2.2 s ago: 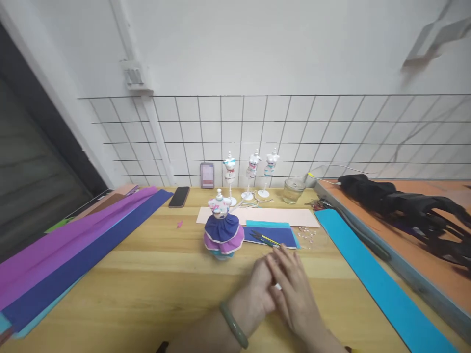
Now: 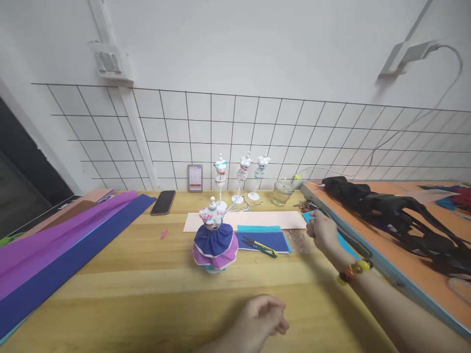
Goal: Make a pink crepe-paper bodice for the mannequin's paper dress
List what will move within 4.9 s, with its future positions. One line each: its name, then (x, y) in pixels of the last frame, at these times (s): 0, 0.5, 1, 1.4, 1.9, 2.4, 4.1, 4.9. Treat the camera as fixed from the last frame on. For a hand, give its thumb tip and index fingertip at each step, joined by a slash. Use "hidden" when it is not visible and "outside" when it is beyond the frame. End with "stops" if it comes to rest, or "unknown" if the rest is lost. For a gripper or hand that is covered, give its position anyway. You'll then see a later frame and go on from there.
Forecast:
mannequin in tiered paper dress: (215, 239) (215, 239) (215, 239) (215, 239) (215, 239) (215, 242) (229, 237) (225, 240)

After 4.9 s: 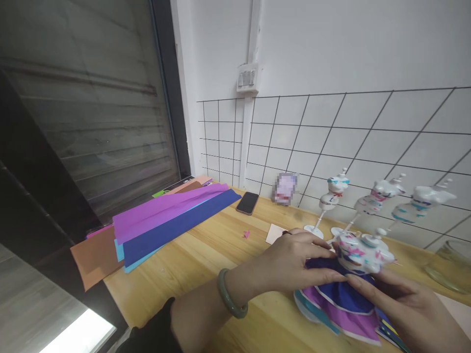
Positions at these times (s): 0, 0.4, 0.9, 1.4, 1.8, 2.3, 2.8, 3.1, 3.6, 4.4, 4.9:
mannequin in tiered paper dress: (350, 288) (340, 279) (310, 249) (271, 218) stops
left hand: (349, 286)/(346, 265) (346, 276)/(343, 253) (315, 237)/(313, 225) (275, 209)/(272, 203) (278, 209)/(275, 201) (286, 217)/(278, 199) unknown
right hand: (346, 277)/(338, 267) (346, 273)/(328, 262) (356, 264)/(342, 239) (350, 256)/(336, 243) (352, 255)/(337, 245) (370, 282)/(358, 268) (426, 343)/(421, 350) outside outside outside unknown

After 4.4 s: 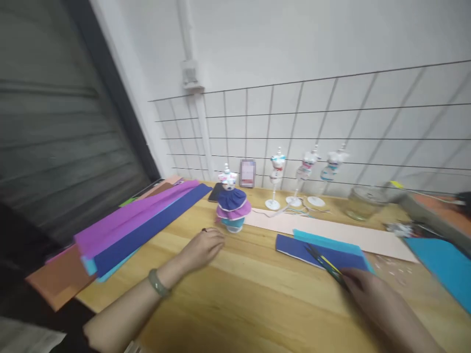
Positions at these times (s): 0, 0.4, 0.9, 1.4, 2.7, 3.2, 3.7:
long navy crepe-paper sheet: (153, 226) (153, 226) (156, 213) (144, 203) hidden (251, 318) (232, 302)
left hand: (222, 244)/(227, 245) (157, 232)/(153, 221) (151, 227)/(156, 221) (134, 213)/(133, 209) (139, 284)/(170, 286) (181, 297)/(195, 297) (182, 295)/(184, 302)

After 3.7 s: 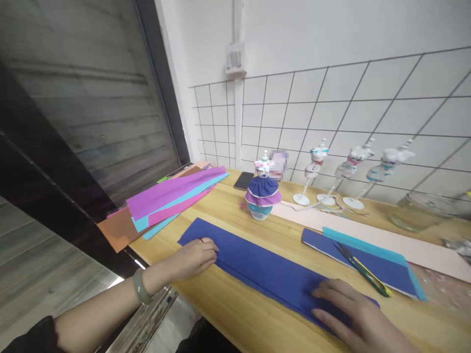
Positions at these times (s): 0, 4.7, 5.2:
long navy crepe-paper sheet: (269, 272) (275, 286) (275, 286)
purple crepe-paper sheet: (171, 191) (157, 238) (197, 314)
left hand: (218, 259)/(218, 265) (94, 178)/(117, 179) unknown
right hand: (321, 313)/(312, 299) (274, 300)/(268, 251) outside

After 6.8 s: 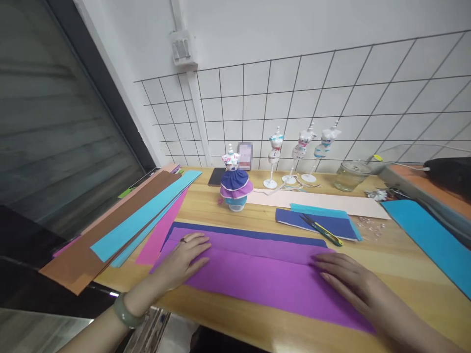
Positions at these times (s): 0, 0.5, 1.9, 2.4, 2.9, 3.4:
purple crepe-paper sheet: (258, 272) (253, 265) (251, 251) (258, 252) stops
left hand: (207, 260)/(214, 246) (215, 232)/(215, 226) (217, 221)/(214, 221) (251, 284)/(254, 245) (250, 285)/(255, 249) (241, 279)/(246, 247)
right hand: (325, 278)/(310, 265) (297, 253)/(291, 242) (302, 240)/(297, 234) (280, 282)/(270, 250) stops

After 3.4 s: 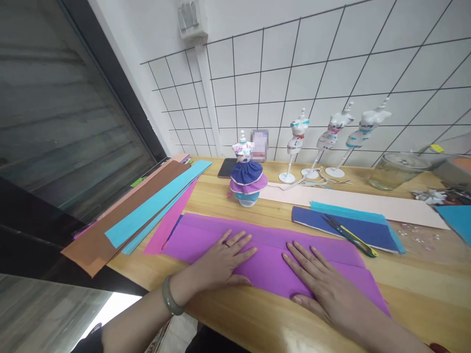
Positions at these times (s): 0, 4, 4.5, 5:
long navy crepe-paper sheet: (174, 227) (156, 212) hidden hidden
purple crepe-paper sheet: (271, 257) (132, 211) (145, 217) (145, 217)
bright pink crepe-paper strip: (169, 220) hidden (373, 279) (293, 262)
left hand: (249, 283)/(256, 248) (138, 205)/(139, 206) (254, 271)/(252, 250) (236, 249)/(225, 252)

